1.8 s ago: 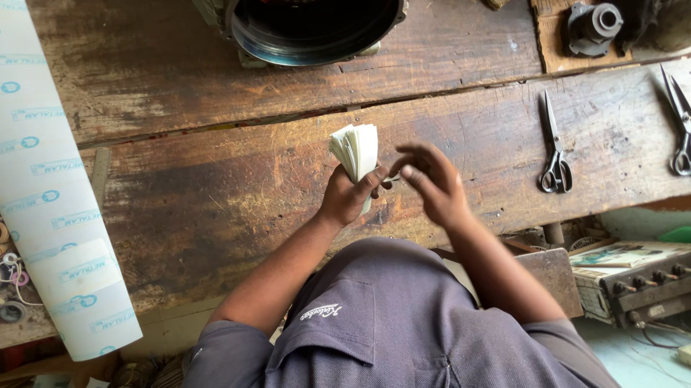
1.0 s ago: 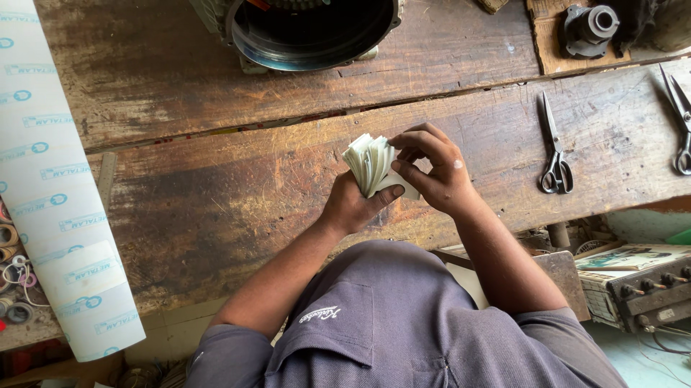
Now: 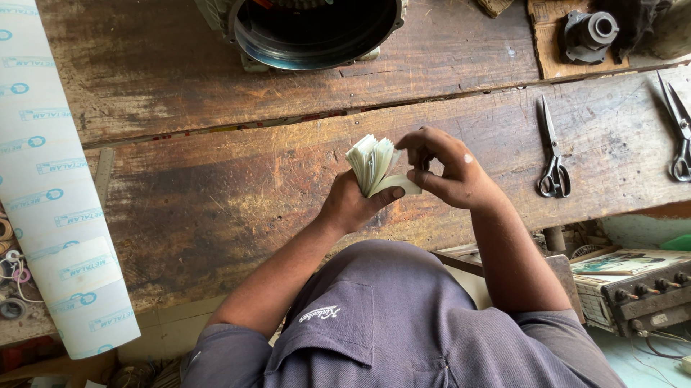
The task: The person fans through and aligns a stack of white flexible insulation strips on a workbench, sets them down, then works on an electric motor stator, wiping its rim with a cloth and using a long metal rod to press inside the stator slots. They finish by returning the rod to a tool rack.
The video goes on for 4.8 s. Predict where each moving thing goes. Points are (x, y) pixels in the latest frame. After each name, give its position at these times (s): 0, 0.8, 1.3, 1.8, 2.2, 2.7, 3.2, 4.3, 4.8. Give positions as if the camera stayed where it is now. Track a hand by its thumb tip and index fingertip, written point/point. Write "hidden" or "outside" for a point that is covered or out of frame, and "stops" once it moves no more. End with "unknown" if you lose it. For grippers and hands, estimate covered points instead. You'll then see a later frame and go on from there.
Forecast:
stack of white insulation strips: (374, 171) (371, 167) (371, 165) (374, 168) (382, 169) (451, 185) (520, 196) (542, 192) (482, 187)
left hand: (401, 194)/(389, 181) (400, 188)/(385, 173) (400, 186)/(386, 171) (403, 191)/(386, 171) (411, 192)/(390, 174) (481, 204)/(452, 181) (549, 211)/(512, 190) (575, 209)/(525, 190) (517, 204)/(478, 184)
right hand: (411, 175)/(400, 147) (402, 163)/(398, 150) (404, 162)/(390, 136) (408, 168)/(396, 147) (414, 162)/(413, 151) (491, 177)/(477, 157) (560, 183)/(551, 165) (585, 180)/(589, 173) (521, 175)/(520, 164)

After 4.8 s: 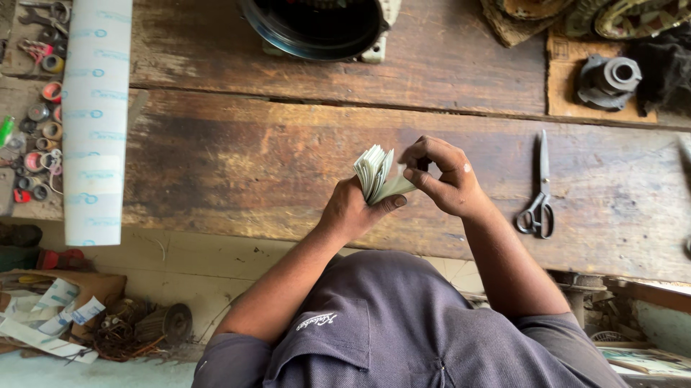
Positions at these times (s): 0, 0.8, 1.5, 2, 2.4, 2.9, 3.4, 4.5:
stack of white insulation strips: (378, 179) (240, 139) (237, 135) (239, 134) (238, 134) (237, 134) (242, 133) (367, 175)
left hand: (405, 201)/(389, 182) (261, 164)/(261, 144) (257, 160)/(258, 141) (258, 158)/(259, 142) (255, 158)/(259, 140) (256, 159)/(259, 142) (262, 159)/(262, 142) (391, 200)/(368, 172)
right hand: (409, 174)/(409, 163) (257, 134)/(251, 121) (251, 127)/(239, 113) (248, 125)/(247, 109) (249, 127)/(249, 118) (247, 125)/(240, 110) (248, 130)/(253, 129) (395, 178)/(387, 167)

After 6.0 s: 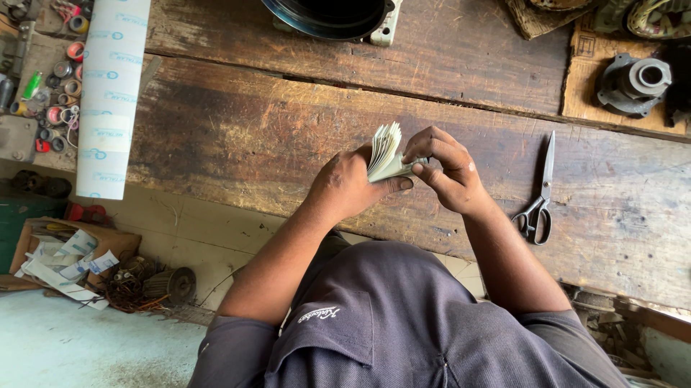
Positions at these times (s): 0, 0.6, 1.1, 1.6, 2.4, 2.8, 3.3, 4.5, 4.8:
stack of white insulation strips: (387, 160) (388, 158) (388, 159) (395, 160) (396, 158) (379, 154) (321, 133) (238, 95) (243, 94)
left hand: (410, 187)/(385, 160) (412, 187)/(387, 159) (411, 188)/(387, 159) (418, 189)/(394, 161) (418, 187)/(396, 156) (403, 180)/(379, 151) (343, 158)/(328, 134) (245, 123)/(255, 105) (248, 122)/(256, 103)
right hand: (414, 168)/(410, 161) (417, 169)/(412, 165) (418, 169)/(404, 153) (425, 169)/(420, 156) (424, 168)/(413, 142) (407, 161)/(406, 150) (342, 142)/(337, 109) (243, 103)/(244, 76) (249, 104)/(255, 84)

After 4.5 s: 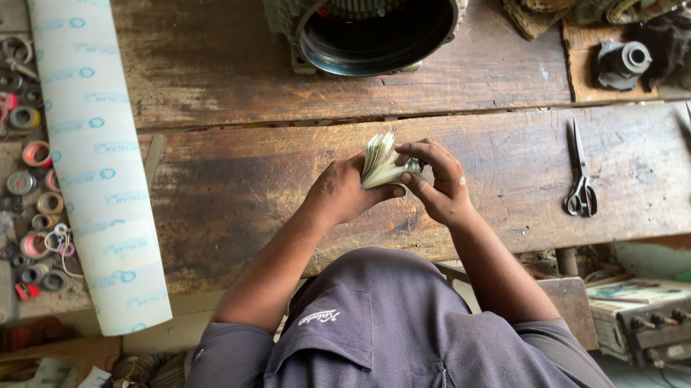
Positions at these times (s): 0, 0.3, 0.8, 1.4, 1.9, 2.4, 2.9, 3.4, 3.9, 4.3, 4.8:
stack of white insulation strips: (381, 167) (381, 164) (377, 163) (384, 167) (412, 176) (513, 169) (556, 172) (565, 174) (567, 177) (567, 182) (575, 185)
left hand: (405, 196)/(382, 170) (402, 193)/(379, 167) (399, 191)/(374, 165) (407, 195)/(380, 168) (435, 202)/(402, 172) (532, 192)/(495, 164) (579, 189)/(534, 164) (589, 191)/(542, 168) (587, 195)/(540, 170) (587, 200)/(541, 177) (593, 204)/(546, 178)
right hand: (402, 177)/(399, 148) (401, 175)/(405, 152) (401, 171)/(400, 156) (403, 177)/(403, 162) (430, 186)/(431, 151) (534, 178)/(537, 147) (588, 164)/(587, 153) (594, 167)/(596, 151) (600, 171)/(606, 157) (602, 168)/(600, 165) (605, 177)/(603, 155)

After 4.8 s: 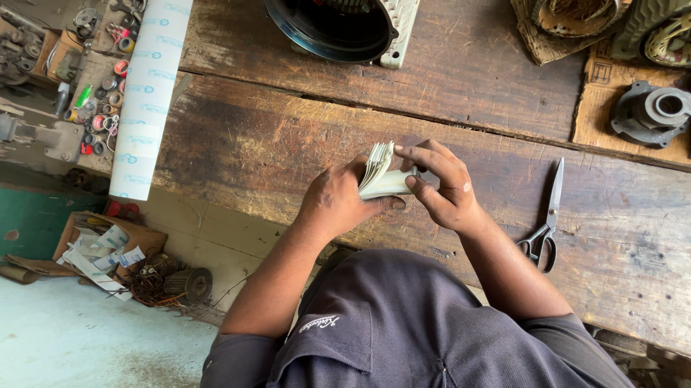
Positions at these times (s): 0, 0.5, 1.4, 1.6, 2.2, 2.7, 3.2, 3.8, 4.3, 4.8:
stack of white insulation strips: (380, 178) (376, 175) (277, 140) (252, 129) (226, 130) (222, 133) (253, 146) (343, 169) (376, 176) (381, 174)
left hand: (401, 207)/(374, 169) (396, 204)/(371, 168) (292, 169)/(286, 135) (265, 159)/(262, 129) (235, 162)/(239, 131) (232, 164)/(233, 133) (262, 176)/(264, 139) (357, 200)/(340, 160) (390, 206)/(369, 168) (395, 203)/(372, 168)
right hand: (408, 179)/(398, 150) (405, 178)/(403, 164) (294, 143)/(286, 118) (262, 133)/(263, 119) (225, 140)/(221, 100) (222, 142)/(227, 129) (262, 151)/(259, 128) (359, 181)/(362, 168) (396, 188)/(390, 155) (402, 187)/(400, 162)

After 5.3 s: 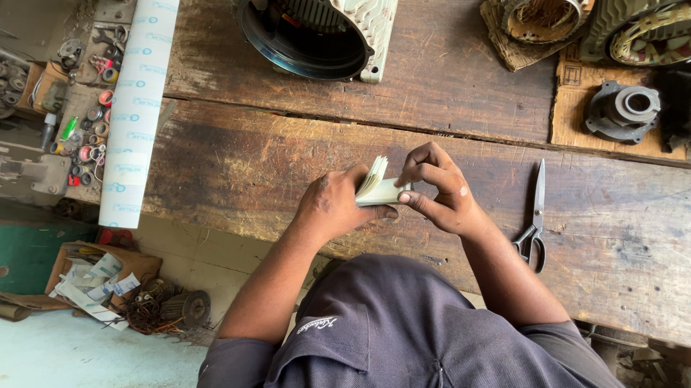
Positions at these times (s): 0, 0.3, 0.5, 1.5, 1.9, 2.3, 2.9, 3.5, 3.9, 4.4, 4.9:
stack of white insulation strips: (377, 188) (377, 189) (378, 190) (379, 186) (373, 185) (360, 183) (279, 167) (229, 146) (231, 141) stops
left hand: (390, 212)/(368, 181) (392, 214)/(370, 181) (393, 215)/(369, 181) (392, 213)/(369, 180) (388, 212)/(363, 180) (375, 210)/(354, 176) (293, 194)/(285, 157) (238, 175)/(240, 143) (237, 172)/(241, 140) stops
right hand: (399, 201)/(401, 185) (399, 201)/(393, 176) (399, 201)/(389, 171) (400, 197)/(401, 187) (392, 196)/(391, 182) (378, 194)/(368, 172) (287, 176)/(287, 167) (228, 155)/(228, 138) (232, 149)/(232, 122) (229, 146)/(228, 126) (221, 147)/(221, 135)

